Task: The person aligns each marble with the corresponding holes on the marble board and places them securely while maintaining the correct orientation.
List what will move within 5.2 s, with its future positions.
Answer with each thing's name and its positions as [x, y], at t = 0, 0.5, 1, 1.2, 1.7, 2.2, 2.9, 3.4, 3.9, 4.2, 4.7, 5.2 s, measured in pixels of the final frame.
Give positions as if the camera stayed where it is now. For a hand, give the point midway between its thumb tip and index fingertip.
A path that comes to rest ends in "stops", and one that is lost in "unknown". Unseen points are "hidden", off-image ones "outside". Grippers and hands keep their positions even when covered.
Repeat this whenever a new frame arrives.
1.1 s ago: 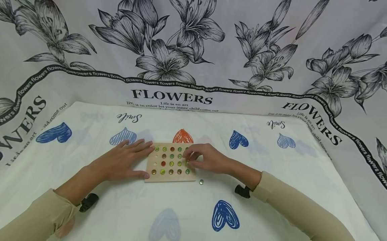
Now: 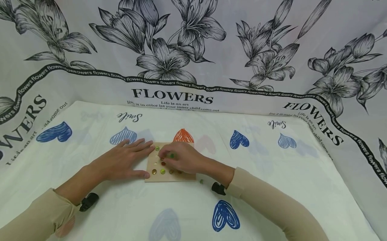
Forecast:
amber glass marble: [162, 159] [157, 163] stops
greenish glass marble: [201, 181] [201, 181] [201, 181] [201, 181] [201, 181] [201, 181] [201, 181] [201, 181] [201, 181] [201, 182] [200, 179] [196, 162]
right hand: [156, 161] [151, 161] [151, 164] [151, 166] [149, 166] [148, 161] [177, 159] [192, 173] [196, 183] [196, 183] [195, 180] [193, 164]

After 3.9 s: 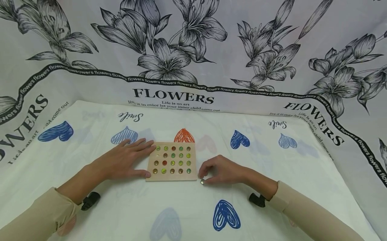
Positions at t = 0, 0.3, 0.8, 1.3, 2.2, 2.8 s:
greenish glass marble: [202, 182] [202, 182] [200, 178] [197, 161] [173, 151] hidden
right hand: [197, 183] [196, 183] [196, 180] [194, 164] [168, 153] unknown

